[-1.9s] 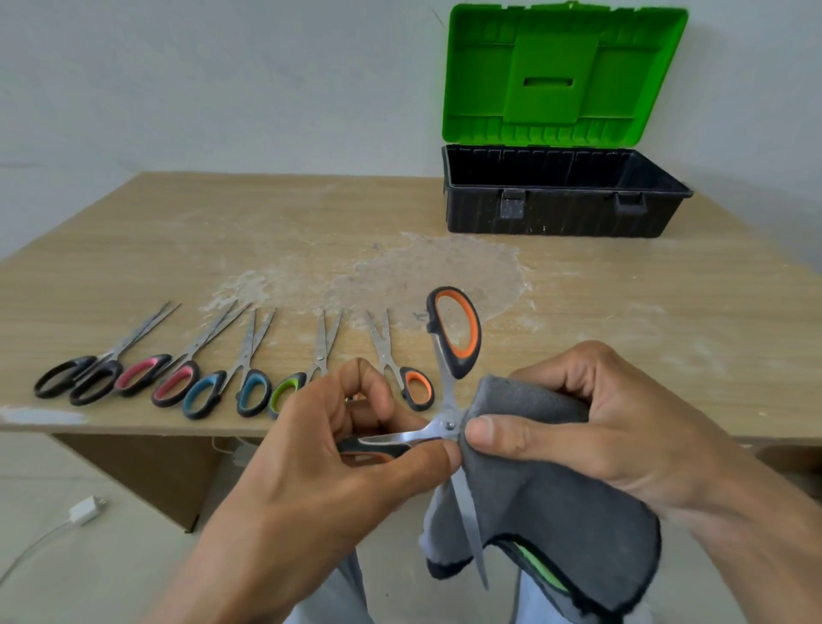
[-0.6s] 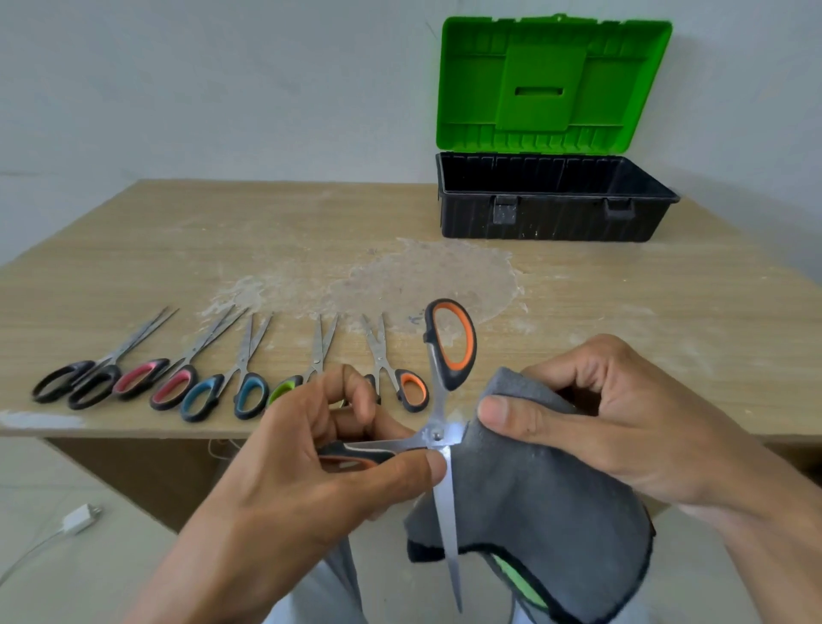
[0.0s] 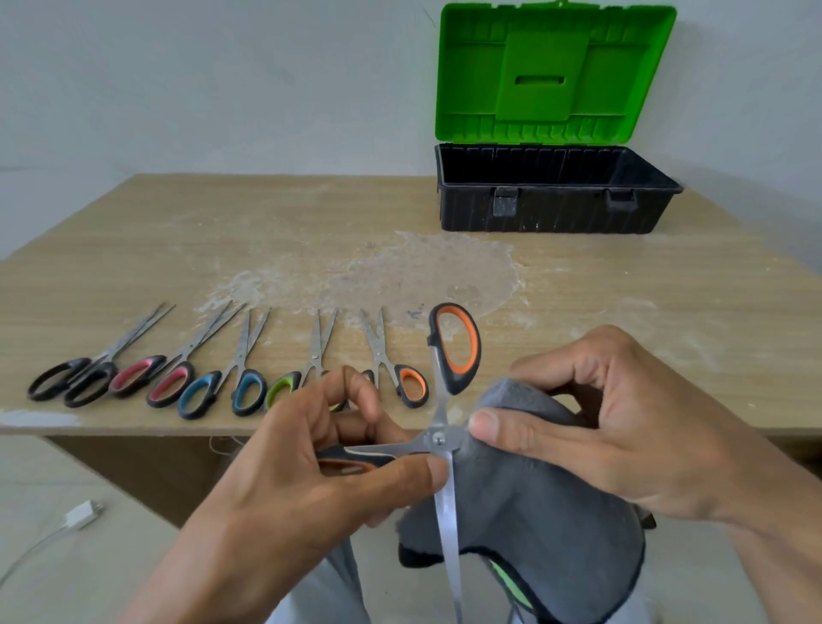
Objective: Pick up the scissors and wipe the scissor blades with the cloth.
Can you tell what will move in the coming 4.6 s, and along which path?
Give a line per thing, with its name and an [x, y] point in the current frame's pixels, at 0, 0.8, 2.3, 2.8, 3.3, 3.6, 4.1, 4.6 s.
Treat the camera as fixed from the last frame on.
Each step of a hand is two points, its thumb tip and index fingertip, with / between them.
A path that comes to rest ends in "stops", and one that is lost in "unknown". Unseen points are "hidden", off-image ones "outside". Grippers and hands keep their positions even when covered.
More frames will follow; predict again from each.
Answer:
orange and black scissors: [439, 439] [437, 420] [429, 419] [442, 414] [461, 416] [431, 419] [427, 418] [410, 416]
grey and green cloth: [533, 495] [534, 480] [583, 498] [598, 485] [574, 485] [604, 487] [599, 484] [593, 474]
left hand: [454, 484]/[382, 427] [457, 431]/[451, 432] [447, 441]/[442, 442] [475, 444]/[448, 445] [486, 440]/[477, 440] [445, 439]/[433, 440] [456, 437]/[433, 448] [430, 454]/[412, 446]
right hand: [474, 415]/[480, 451] [498, 397]/[490, 424] [539, 388]/[531, 437] [555, 372]/[533, 406] [505, 401]/[498, 428] [543, 379]/[531, 428] [543, 385]/[545, 438] [549, 376]/[541, 426]

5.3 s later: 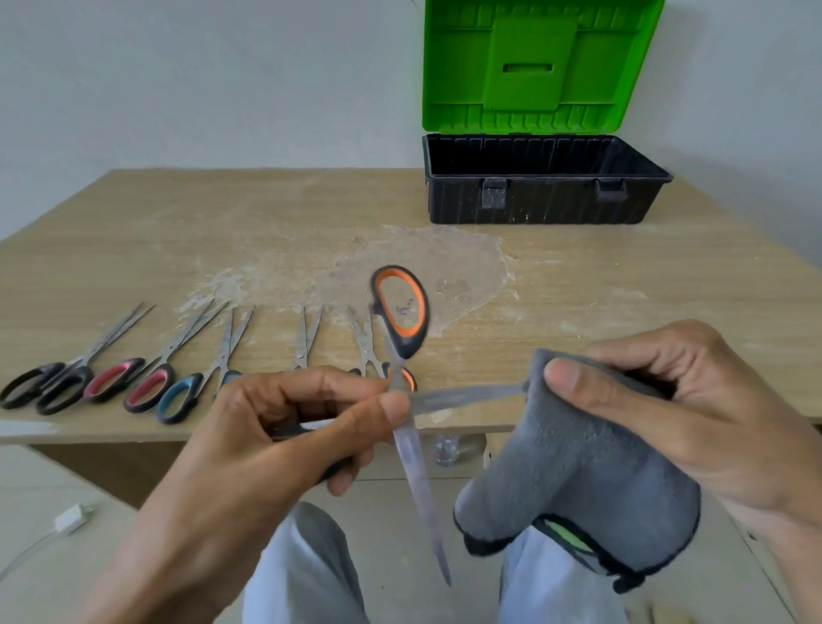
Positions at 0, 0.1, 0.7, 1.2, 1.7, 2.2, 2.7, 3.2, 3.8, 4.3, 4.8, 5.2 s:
orange and black scissors: [401, 404] [364, 375] [379, 319] [326, 320] [426, 401] [443, 430] [454, 417] [442, 388] [434, 398] [436, 413] [428, 417] [431, 400]
grey and green cloth: [588, 466] [597, 460] [548, 476] [594, 465] [606, 454] [604, 469] [624, 511] [607, 487] [600, 491] [582, 460] [548, 483] [548, 498]
left hand: [424, 416]/[404, 429] [387, 388]/[374, 405] [386, 319]/[394, 320] [333, 322]/[345, 321] [438, 417]/[433, 420] [458, 448]/[454, 428] [444, 423]/[455, 400] [475, 397]/[451, 367] [445, 420]/[458, 423] [462, 439]/[464, 439] [473, 439]/[462, 448] [465, 423]/[449, 413]
right hand: [565, 357]/[540, 398] [599, 350]/[557, 390] [507, 385]/[487, 416] [562, 371]/[557, 426] [593, 354]/[550, 377] [573, 387]/[570, 431] [561, 397]/[552, 442] [586, 380]/[546, 402] [588, 397]/[543, 427] [608, 370]/[546, 384] [545, 422]/[509, 409] [536, 411]/[478, 402]

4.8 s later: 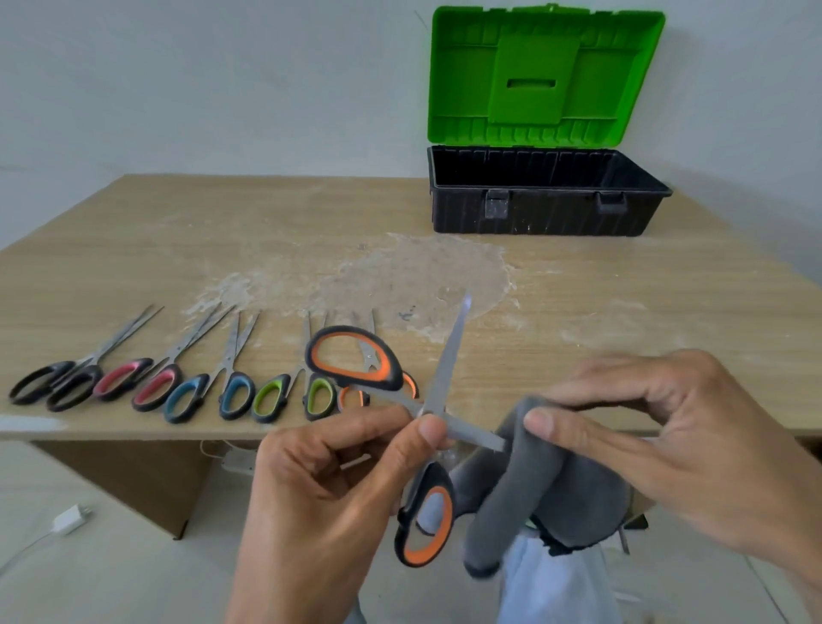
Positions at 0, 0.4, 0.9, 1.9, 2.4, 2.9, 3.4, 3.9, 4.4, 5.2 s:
orange and black scissors: [432, 417] [435, 401] [419, 397] [431, 401] [439, 399] [464, 410] [482, 425] [464, 425] [442, 401] [442, 391]
grey and green cloth: [546, 482] [545, 497] [511, 447] [534, 465] [558, 505] [560, 491] [563, 478] [564, 489] [536, 485] [568, 510]
left hand: [474, 439]/[464, 447] [467, 424]/[452, 414] [442, 409]/[449, 414] [450, 409]/[460, 419] [457, 409]/[465, 416] [495, 448]/[481, 444] [531, 490]/[496, 460] [500, 477]/[479, 459] [466, 445]/[457, 420] [494, 444]/[467, 417]
right hand: [544, 424]/[509, 412] [535, 414]/[479, 405] [528, 432]/[492, 399] [526, 383]/[499, 386] [522, 403]/[505, 435] [524, 394]/[511, 413] [507, 410]/[503, 435] [517, 409]/[501, 425] [503, 393]/[479, 424] [530, 414]/[496, 397]

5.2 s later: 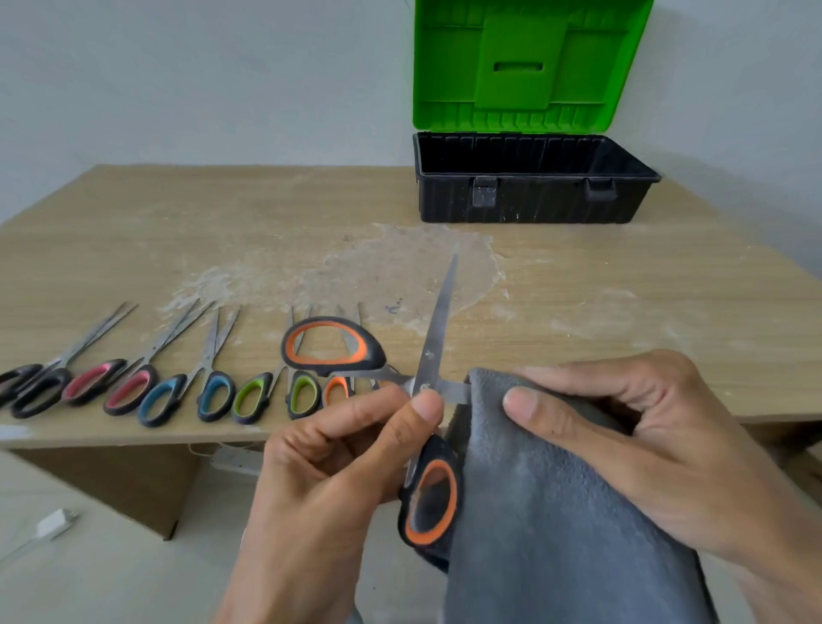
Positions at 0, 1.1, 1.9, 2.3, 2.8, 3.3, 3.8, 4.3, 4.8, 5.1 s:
orange and black scissors: [425, 389] [434, 404] [432, 403] [421, 400] [406, 402] [410, 438] [449, 459] [434, 469] [439, 479] [434, 472]
grey and green cloth: [559, 512] [547, 508] [546, 497] [548, 497] [549, 509] [601, 439] [554, 506] [576, 508] [560, 523] [577, 511]
left hand: [479, 445]/[452, 416] [458, 432]/[456, 436] [450, 443]/[443, 436] [440, 421]/[438, 430] [422, 415]/[432, 433] [424, 445]/[422, 468] [478, 471]/[475, 482] [450, 494]/[448, 488] [455, 504]/[453, 504] [458, 491]/[447, 497]
right hand: [518, 411]/[482, 394] [497, 403]/[506, 442] [496, 398]/[501, 431] [500, 404]/[497, 430] [513, 400]/[498, 434] [619, 350]/[574, 356] [512, 433]/[501, 464] [508, 417]/[510, 445] [482, 456]/[487, 473] [494, 440]/[503, 459]

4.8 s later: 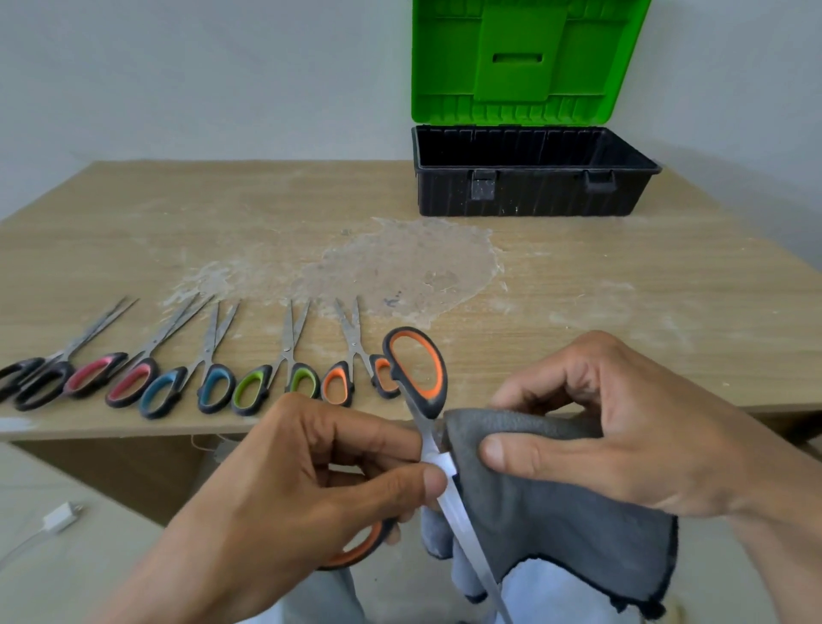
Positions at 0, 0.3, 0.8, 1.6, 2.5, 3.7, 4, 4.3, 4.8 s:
orange and black scissors: [435, 466] [431, 459] [425, 473] [425, 460] [417, 470] [387, 454] [407, 444] [347, 417] [404, 360]
grey and green cloth: [555, 508] [575, 496] [532, 502] [513, 500] [544, 508] [552, 479] [526, 464] [584, 446] [544, 454]
left hand: [452, 490]/[450, 490] [454, 478]/[444, 484] [442, 492]/[441, 494] [457, 467]/[444, 473] [444, 487]/[437, 492] [408, 468]/[386, 490] [432, 467]/[413, 483] [371, 452]/[360, 450] [421, 372]/[424, 395]
right hand: [479, 443]/[483, 460] [490, 428]/[500, 447] [480, 454]/[485, 456] [505, 418]/[488, 434] [518, 452]/[509, 460] [545, 407]/[522, 416] [517, 405]/[496, 410] [607, 367]/[577, 369] [557, 403]/[533, 409]

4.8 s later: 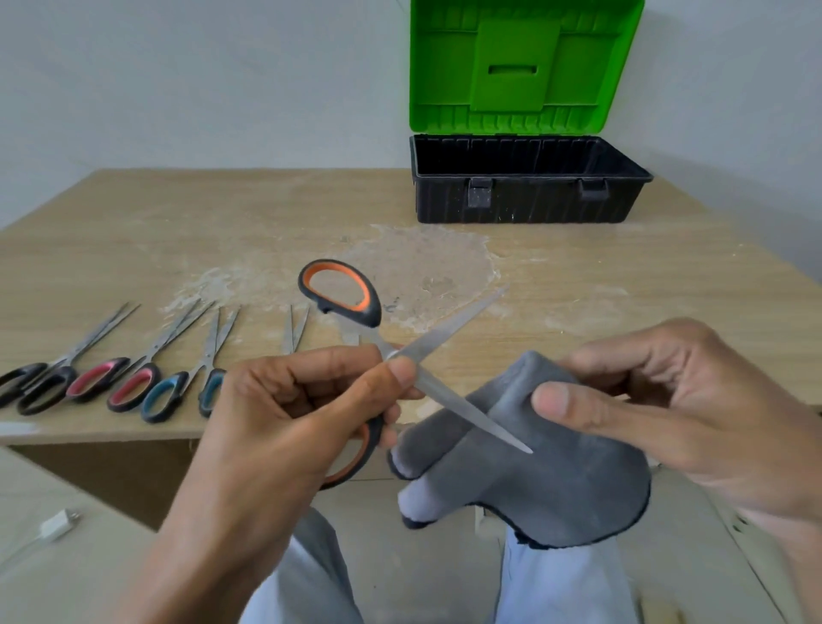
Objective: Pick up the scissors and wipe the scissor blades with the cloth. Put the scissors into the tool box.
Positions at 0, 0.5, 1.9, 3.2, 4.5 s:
orange and black scissors: [401, 363] [369, 326] [510, 210] [568, 175] hidden
grey and green cloth: [539, 457] [604, 388] [594, 360] stops
left hand: [417, 374]/[420, 397] [375, 325]/[392, 346] [492, 252]/[479, 242] [526, 166]/[486, 194] [460, 184]/[453, 145]
right hand: [548, 404]/[524, 409] [623, 278]/[585, 294] [537, 246]/[527, 223] [584, 171]/[587, 169] [517, 161]/[510, 158]

